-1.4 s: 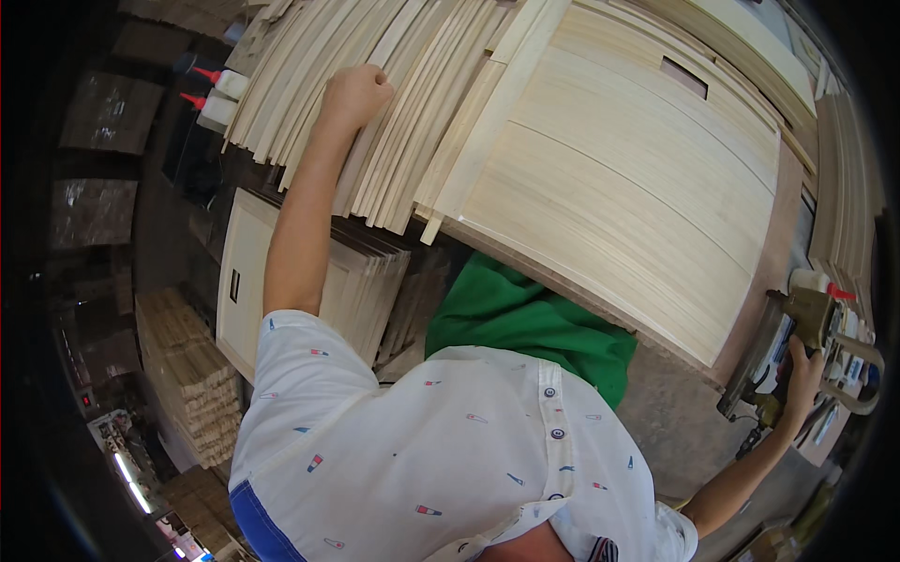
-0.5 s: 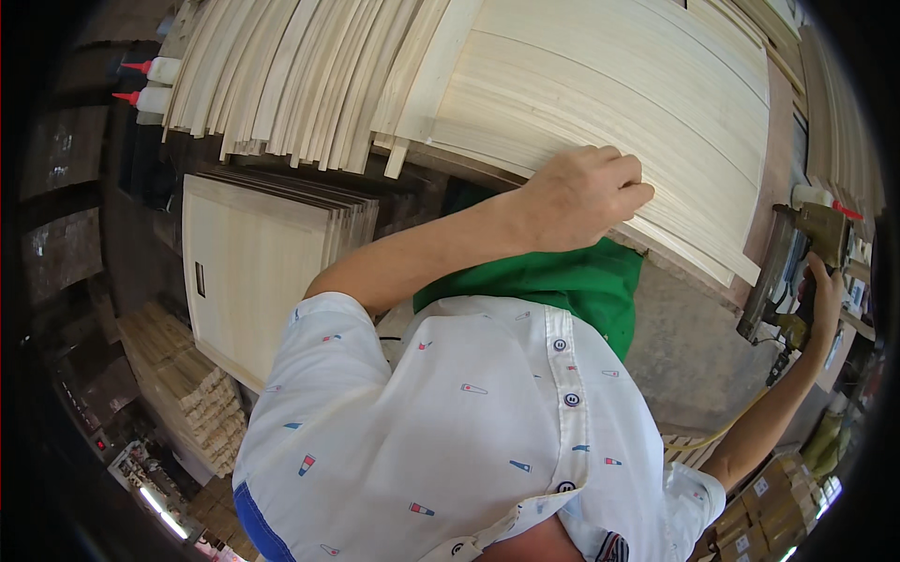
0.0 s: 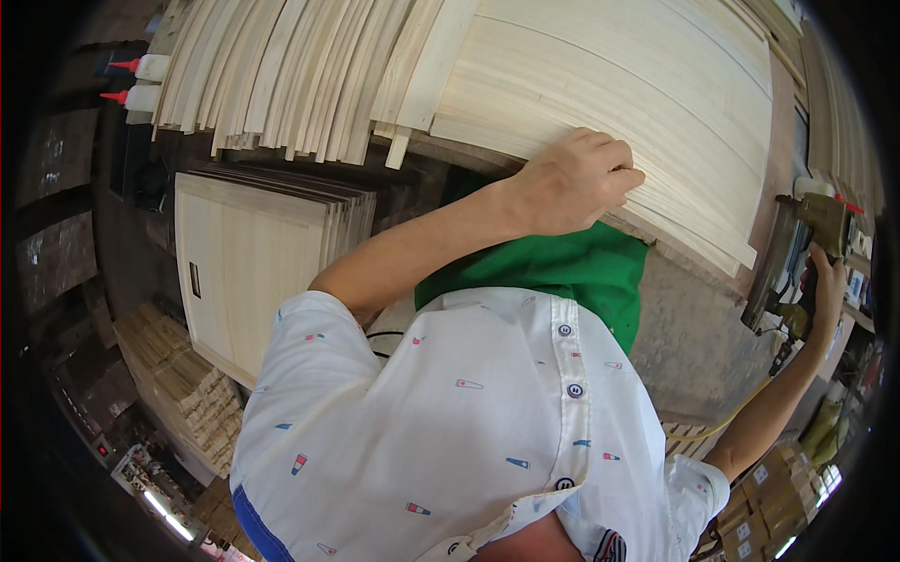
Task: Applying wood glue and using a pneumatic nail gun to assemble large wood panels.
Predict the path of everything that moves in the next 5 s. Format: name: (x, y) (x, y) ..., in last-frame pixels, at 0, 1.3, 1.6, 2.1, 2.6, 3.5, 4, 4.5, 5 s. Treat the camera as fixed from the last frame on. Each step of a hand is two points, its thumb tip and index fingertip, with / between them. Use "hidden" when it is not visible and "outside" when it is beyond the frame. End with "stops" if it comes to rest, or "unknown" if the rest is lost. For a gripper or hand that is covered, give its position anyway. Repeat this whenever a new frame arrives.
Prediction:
olive-green pneumatic nail gun: (807, 242) (804, 296) (805, 300) (805, 304) (792, 330) (770, 352) (712, 246) (479, 168) (537, 183)
thin wooden trim strip: (619, 191) (656, 218) (620, 198) (617, 195) (597, 186) (584, 176) (575, 180) (580, 185) (517, 151)
left hand: (616, 201)/(634, 181) (611, 200)/(640, 179) (691, 252)/(716, 241) (696, 249)/(712, 245) (695, 251)/(713, 248) (686, 245)/(696, 233) (433, 132)/(444, 100) (439, 127)/(447, 107) (438, 125)/(447, 102)
right hand: (815, 242)/(813, 258) (814, 249)/(810, 259) (812, 242)/(807, 254) (812, 243)/(807, 255) (779, 332)/(772, 339) (764, 363)/(764, 360) (716, 268)/(725, 265) (556, 168)/(576, 154) (590, 188)/(611, 172)

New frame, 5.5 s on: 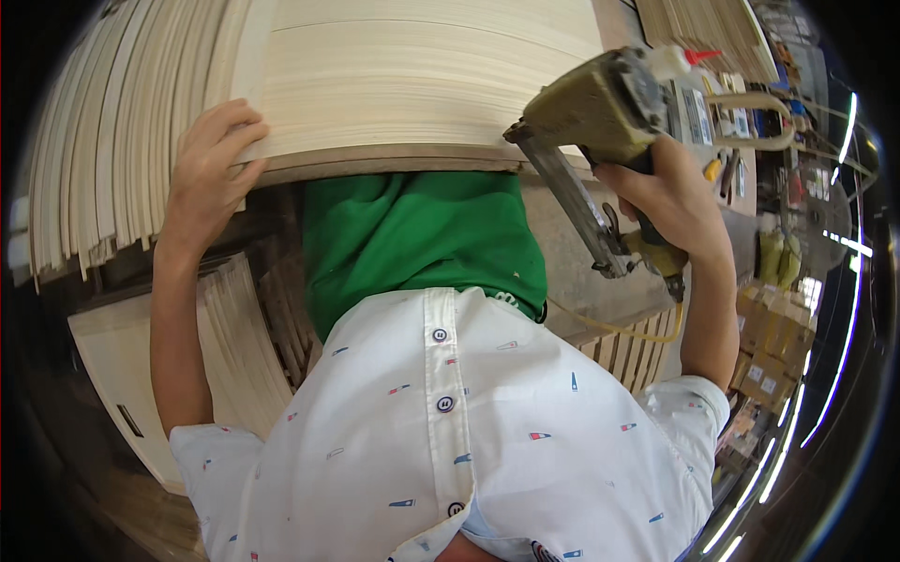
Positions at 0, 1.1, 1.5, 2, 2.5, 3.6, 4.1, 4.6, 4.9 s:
olive-green pneumatic nail gun: (609, 138) (664, 129) (660, 132) (663, 131) (668, 126) stops
thin wooden trim strip: (422, 136) (495, 145) stops
flat wooden trim strip: hidden hidden hidden hidden outside (604, 60) (597, 74) (586, 45) (583, 49)
left hand: (252, 162)/(256, 134) (162, 101)/(151, 83) (167, 18)/(153, 8) outside (552, 112)/(530, 76) (575, 171)/(582, 154) (578, 112)/(579, 99) (594, 36)/(593, 15) (592, 34)/(587, 15)
right hand: (602, 169)/(611, 167) (676, 135)/(670, 140) (668, 146)/(673, 145) (684, 144)/(690, 139) (543, 31)/(564, 4) (601, 99)/(617, 82) (586, 94)/(607, 80) (582, 101)/(604, 86) (672, 115)/(679, 116)

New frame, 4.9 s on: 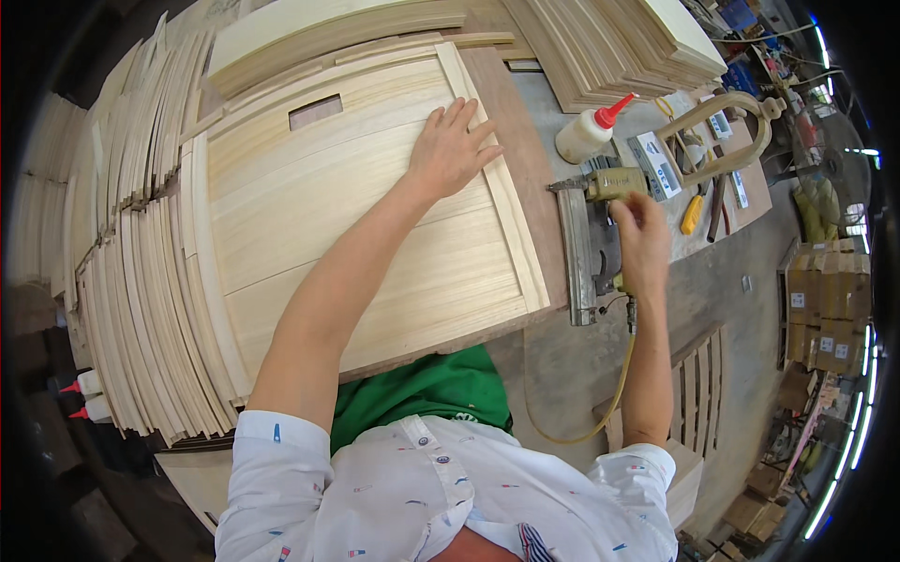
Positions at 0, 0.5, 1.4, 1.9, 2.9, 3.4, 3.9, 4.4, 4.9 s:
olive-green pneumatic nail gun: (609, 197) (615, 205) (486, 33) (503, 51) (618, 328) (609, 319) (601, 324) (599, 321) (623, 300)
flat wooden trim strip: (496, 169) (503, 167) (495, 174) (498, 185) (498, 188) (496, 187) (497, 186) (501, 189) (504, 177)
left hand: (498, 149)/(490, 123) (499, 144)/(493, 124) (494, 148)/(494, 130) (492, 147)/(493, 129) (524, 290)/(534, 267) (523, 300)/(533, 278) (524, 302)/(532, 278) (525, 301)/(532, 280) (517, 312)/(527, 284)
right hand: (606, 208)/(621, 197) (621, 227)/(628, 226) (476, 29)/(487, 36) (484, 31)/(492, 36) (613, 357)/(628, 357) (607, 352)/(622, 347) (598, 357)/(609, 350) (593, 352)/(608, 349) (615, 328)/(622, 325)

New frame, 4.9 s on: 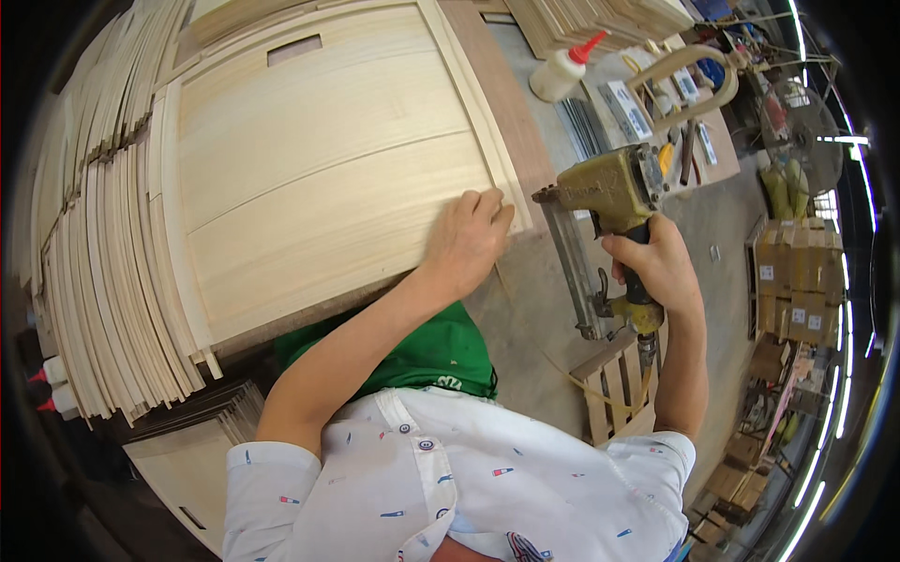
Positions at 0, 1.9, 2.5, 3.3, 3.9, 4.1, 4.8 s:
olive-green pneumatic nail gun: (612, 211) (511, 28) (524, 62) (563, 139) (609, 172) (614, 136) (608, 139)
left hand: (500, 239)/(509, 207) (498, 237)/(507, 210) (498, 237)/(507, 208) (495, 241)/(499, 212) (447, 256)/(450, 228) (366, 285)/(364, 254) (312, 311)/(297, 287)
right hand: (607, 236)/(613, 238) (508, 37)/(518, 44) (525, 76)/(536, 82) (564, 159)/(571, 162) (606, 188)/(612, 184) (617, 149)/(617, 152) (615, 151)/(628, 147)

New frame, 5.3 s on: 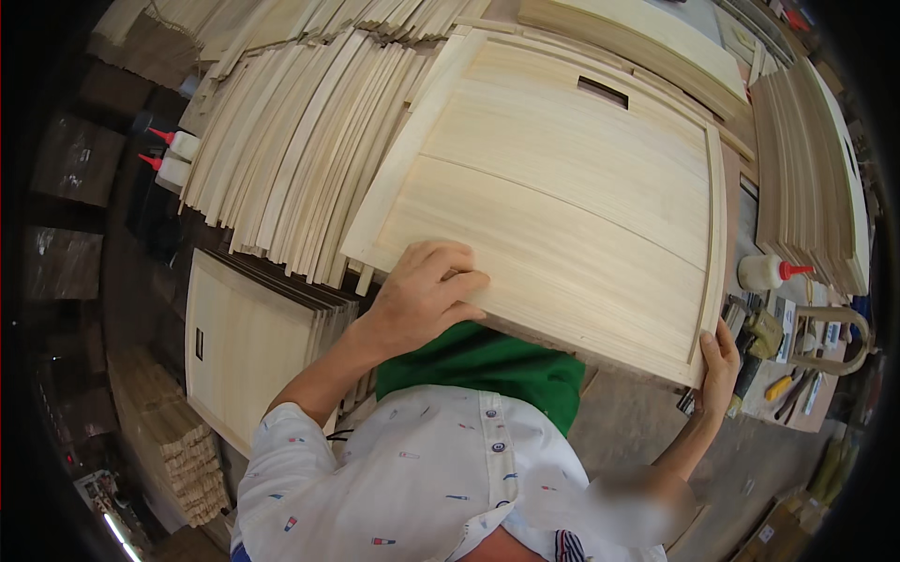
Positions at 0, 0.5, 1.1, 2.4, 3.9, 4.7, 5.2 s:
thin wooden trim strip: (532, 326) (523, 328) (398, 374) hidden hidden hidden hidden
flat wooden trim strip: (717, 250) (716, 234) (520, 25) hidden hidden hidden hidden
large framed wooden panel with slot: (562, 197) (543, 200) (363, 216) (252, 360) (241, 345) stops
wooden board with rectangular slot: hidden hidden hidden hidden (689, 48) (582, 99) (594, 106)
left hand: (468, 311)/(475, 268) (400, 203)/(391, 186) (264, 344)/(253, 333) (255, 451)/(245, 447) (537, 258)/(545, 248) (528, 172)/(534, 153) (499, 106)/(500, 86)
right hand: (708, 332)/(709, 315) (702, 325)/(700, 310) (614, 231)/(628, 219) (299, 323)/(298, 305) (737, 118)/(737, 82) (621, 145)/(629, 114) (681, 167)/(705, 162)

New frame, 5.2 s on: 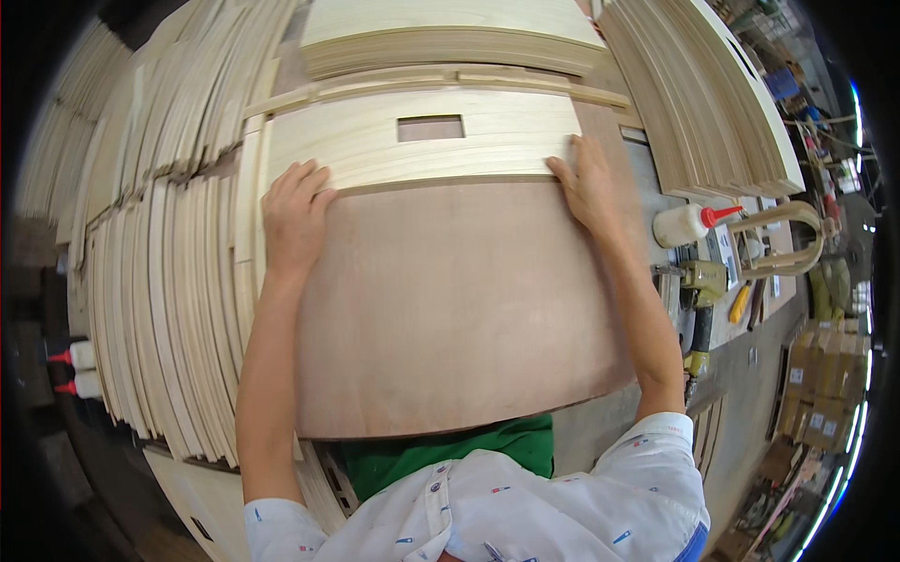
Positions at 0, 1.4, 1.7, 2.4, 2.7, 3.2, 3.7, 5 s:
plain pale wooden board: hidden (448, 257) (428, 244) (447, 358) (444, 346) (447, 342) (448, 340) (453, 347)
left hand: (328, 194)/(320, 171) (285, 304)/(263, 273) (287, 300)/(261, 272) (323, 421)/(294, 395) (327, 409)/(305, 389) (355, 342)/(329, 318) (359, 331)/(332, 305) (425, 350)/(404, 309)
right hand: (553, 158)/(577, 137) (639, 254)/(638, 231) (609, 252)/(608, 232) (631, 345)/(635, 326) (624, 340)/(629, 324) (622, 320)/(626, 300) (621, 320)/(627, 299) (609, 280)/(617, 256)

